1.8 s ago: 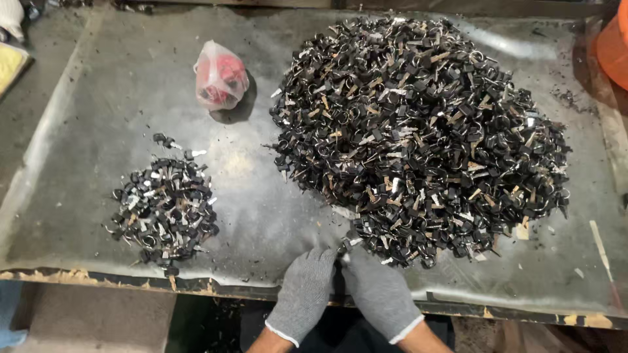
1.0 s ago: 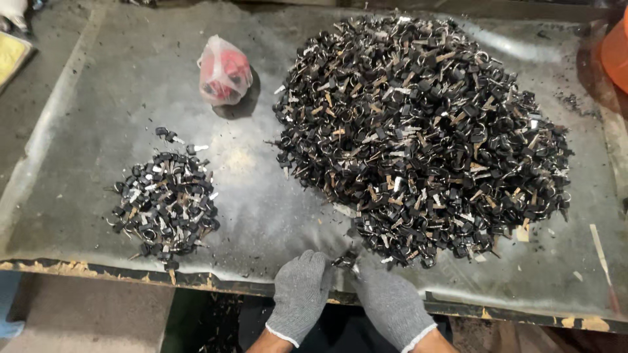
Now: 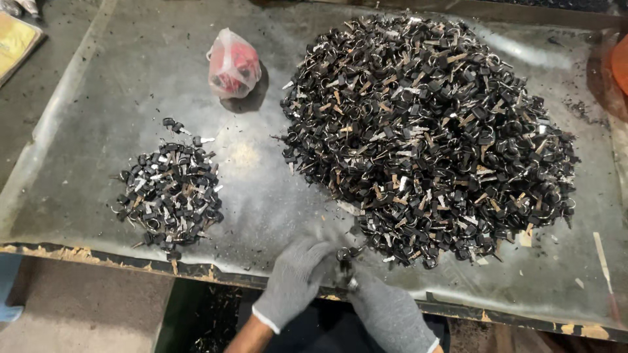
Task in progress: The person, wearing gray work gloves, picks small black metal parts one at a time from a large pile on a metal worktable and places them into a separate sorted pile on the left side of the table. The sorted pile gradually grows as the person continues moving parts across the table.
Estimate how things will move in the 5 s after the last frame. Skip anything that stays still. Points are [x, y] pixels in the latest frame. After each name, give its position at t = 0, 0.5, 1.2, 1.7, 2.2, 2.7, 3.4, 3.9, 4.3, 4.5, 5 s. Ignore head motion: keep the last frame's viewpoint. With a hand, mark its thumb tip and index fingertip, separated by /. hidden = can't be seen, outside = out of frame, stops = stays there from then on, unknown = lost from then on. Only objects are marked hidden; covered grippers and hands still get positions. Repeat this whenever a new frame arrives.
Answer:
black-headed keys on a ring: [344, 257] [339, 252] [333, 248] [339, 250] [340, 248] [340, 256] [341, 249] [345, 247] [345, 248] [346, 246] [345, 242]
small metal trimming blade: [352, 282] [366, 264] [358, 257] hidden hidden hidden [354, 256] [346, 260] [346, 257] [346, 258] [338, 259]
left hand: [336, 264]/[338, 258] [346, 265]/[334, 246] [332, 261]/[332, 246] [332, 262]/[330, 256] [330, 264]/[327, 259] [332, 263]/[329, 256] [332, 263]/[328, 247] [330, 263]/[332, 256] [332, 263]/[332, 257] [331, 265]/[331, 257] [326, 264]/[334, 248]
right hand: [353, 297]/[356, 265] [363, 280]/[377, 269] [361, 281]/[352, 269] [352, 274]/[358, 267] [355, 265]/[361, 260] [365, 283]/[363, 267] [353, 269]/[360, 241] [352, 265]/[358, 226] [351, 266]/[363, 245] [348, 265]/[359, 242] [351, 272]/[355, 262]

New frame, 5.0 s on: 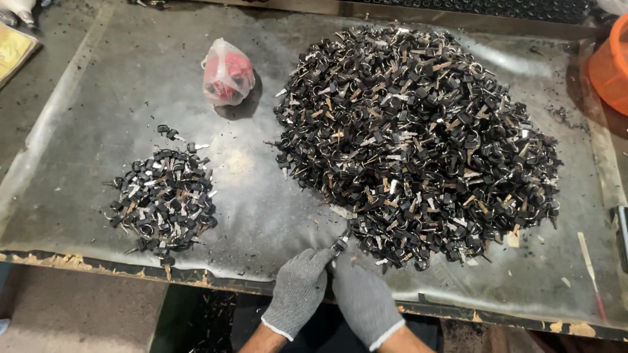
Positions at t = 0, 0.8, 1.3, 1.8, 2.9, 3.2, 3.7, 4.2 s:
black-headed keys on a ring: [339, 246] [340, 253] [275, 229] [216, 201] stops
black-headed keys on a ring: hidden hidden [350, 235] [346, 243] [338, 255] [338, 254] [342, 257] [340, 249]
small metal trimming blade: [333, 264] [337, 268] [353, 263] [370, 272] [345, 264] [347, 262] [352, 261] [345, 260]
left hand: [320, 268]/[328, 252] [325, 273]/[321, 270] [299, 240]/[296, 245] [326, 257]/[337, 247] [329, 267]/[329, 259] [327, 268]/[328, 256] [329, 265]/[333, 259] [332, 267]/[334, 252]
right hand: [346, 276]/[349, 266] [339, 285]/[346, 273] [345, 276]/[355, 247] [357, 276]/[366, 264] [335, 276]/[346, 260] [345, 276]/[354, 272] [357, 277]/[358, 268] [347, 272]/[355, 235]

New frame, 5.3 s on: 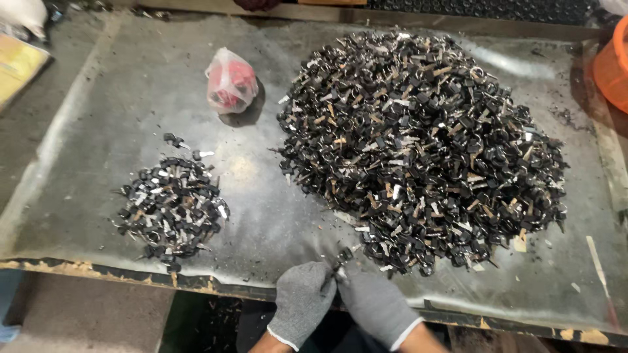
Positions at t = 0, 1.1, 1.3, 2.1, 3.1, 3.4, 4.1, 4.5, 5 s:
small metal trimming blade: [341, 273] [359, 266] [352, 275] [343, 266] [354, 267] [345, 268] [349, 271] [347, 267] [342, 266]
left hand: [332, 279]/[329, 276] [341, 270]/[332, 258] [339, 273]/[331, 265] [326, 274]/[327, 264] [333, 273]/[329, 259] [332, 272]/[330, 265] [332, 272]/[333, 263] [333, 271]/[333, 260] [329, 273]/[330, 266]
right hand: [345, 284]/[352, 275] [360, 283]/[370, 272] [350, 291]/[358, 269] [358, 279]/[361, 244] [349, 280]/[355, 250] [357, 280]/[357, 252] [349, 284]/[353, 234] [342, 279]/[351, 220] [350, 274]/[349, 251]

